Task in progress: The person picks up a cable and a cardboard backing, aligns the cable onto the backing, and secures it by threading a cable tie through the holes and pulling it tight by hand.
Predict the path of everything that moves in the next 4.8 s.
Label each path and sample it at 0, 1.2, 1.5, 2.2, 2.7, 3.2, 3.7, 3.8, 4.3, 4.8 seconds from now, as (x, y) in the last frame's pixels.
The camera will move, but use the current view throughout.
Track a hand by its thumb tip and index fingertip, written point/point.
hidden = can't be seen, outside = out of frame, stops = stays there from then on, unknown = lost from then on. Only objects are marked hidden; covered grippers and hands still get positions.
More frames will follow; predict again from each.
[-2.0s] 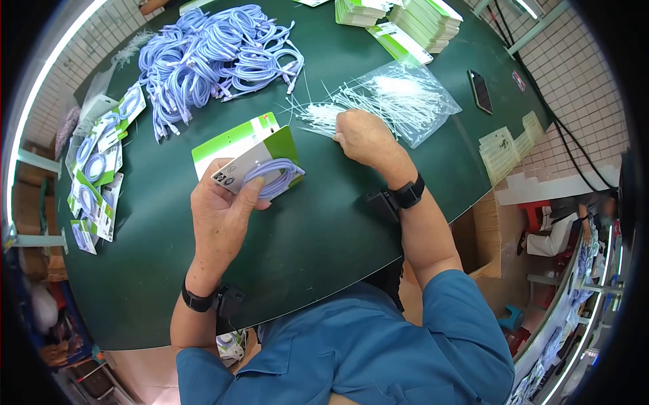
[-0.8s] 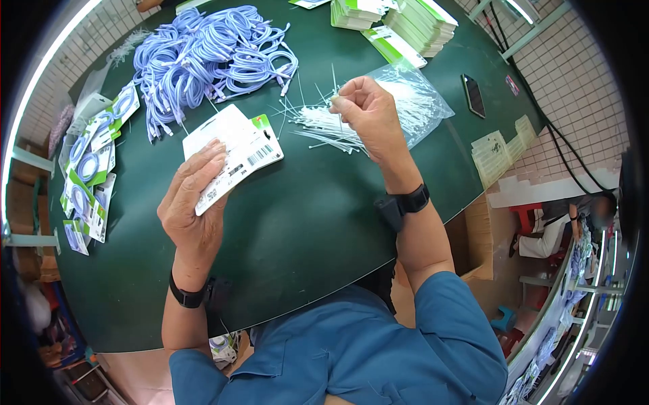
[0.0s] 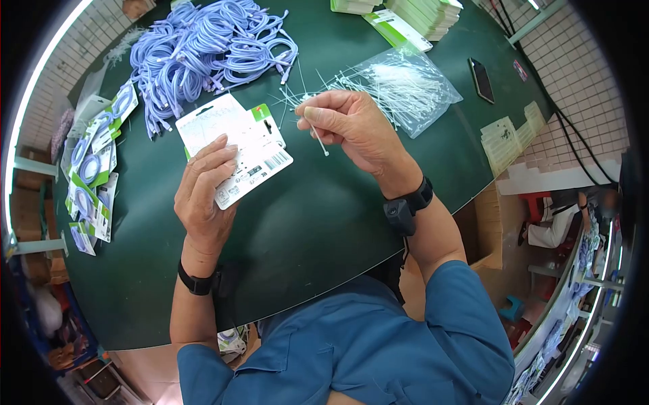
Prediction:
green and white cardboard backing: (234, 148) (222, 151) (221, 151) (249, 197) (299, 213) (262, 195) (265, 195) (264, 192) (258, 179) (253, 180)
coiled lavender cable: hidden hidden hidden hidden (299, 234) (262, 196) (267, 197) (267, 196) (262, 185) (257, 182)
white cable tie: (317, 137) (302, 194) (301, 190) (326, 213) (307, 174) (232, 133) (239, 131) (240, 130) (246, 115) (254, 178)
left hand: (249, 170)/(230, 169) (241, 179)/(224, 185) (241, 182)/(226, 187) (264, 227)/(257, 229) (289, 226)/(283, 216) (220, 161)/(231, 149) (229, 164)/(239, 150) (231, 163)/(239, 148) (253, 174)/(247, 148) (236, 171)/(232, 144)
right hand: (306, 113)/(297, 112) (273, 196)/(271, 185) (272, 194)/(270, 184) (303, 222)/(294, 216) (305, 215)/(291, 197) (275, 184)/(261, 184) (275, 186)/(256, 188) (273, 183)/(258, 184) (272, 172)/(268, 171) (265, 199)/(276, 194)

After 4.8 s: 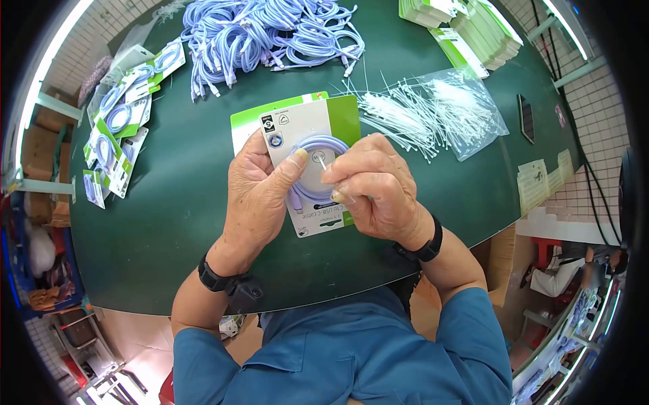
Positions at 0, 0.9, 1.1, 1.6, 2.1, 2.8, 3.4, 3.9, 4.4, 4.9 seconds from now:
green and white cardboard backing: (314, 167) (314, 166) (314, 166) (323, 175) (332, 188) (331, 182) (330, 182) (330, 182) (331, 179) (325, 180)
coiled lavender cable: (318, 170) (316, 169) (317, 169) (323, 178) (337, 192) (332, 185) (332, 185) (331, 185) (333, 187) (327, 193)
white cable tie: (323, 165) (327, 164) (321, 170) (326, 169) (345, 147) (337, 162) (336, 174) (332, 168) (345, 172) (346, 179)
left hand: (301, 153)/(299, 123) (300, 153)/(300, 122) (301, 152)/(300, 122) (312, 160)/(310, 130) (329, 173)/(329, 147) (321, 169)/(320, 139) (320, 168)/(318, 140) (320, 169)/(318, 141) (324, 174)/(323, 146) (326, 171)/(317, 151)
right hand: (328, 190)/(345, 188) (355, 189)/(363, 179) (343, 201)/(352, 192) (326, 179)/(332, 172) (339, 157)/(344, 144) (347, 177)/(336, 175) (345, 167)/(338, 165) (343, 165)/(334, 164) (347, 157)/(343, 154) (343, 166)/(332, 165)

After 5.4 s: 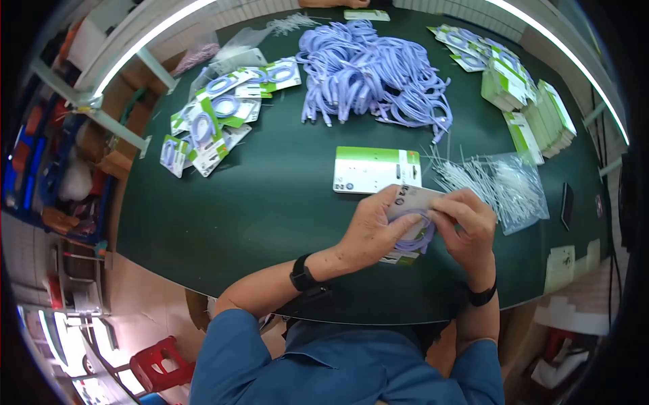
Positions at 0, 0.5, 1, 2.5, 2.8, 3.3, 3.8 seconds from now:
green and white cardboard backing: (411, 223) (427, 234) (426, 235) (412, 202) (411, 205) (421, 198) (418, 196)
coiled lavender cable: (414, 232) (427, 245) (424, 245) (413, 203) (413, 203) (422, 195) (419, 195)
white cable tie: (428, 229) (427, 235) (425, 233) (414, 180) (414, 179) (427, 171) (421, 176)
left hand: (415, 216)/(413, 201) (424, 233)/(423, 208) (424, 234)/(422, 209) (410, 199)/(404, 179) (406, 197)/(405, 179) (415, 215)/(420, 186) (413, 226)/(423, 215)
right hand: (438, 211)/(438, 200) (438, 209)/(426, 210) (432, 204)/(430, 208) (424, 198)/(427, 191) (426, 197)/(426, 194) (438, 188)/(433, 183) (432, 191)/(432, 194)

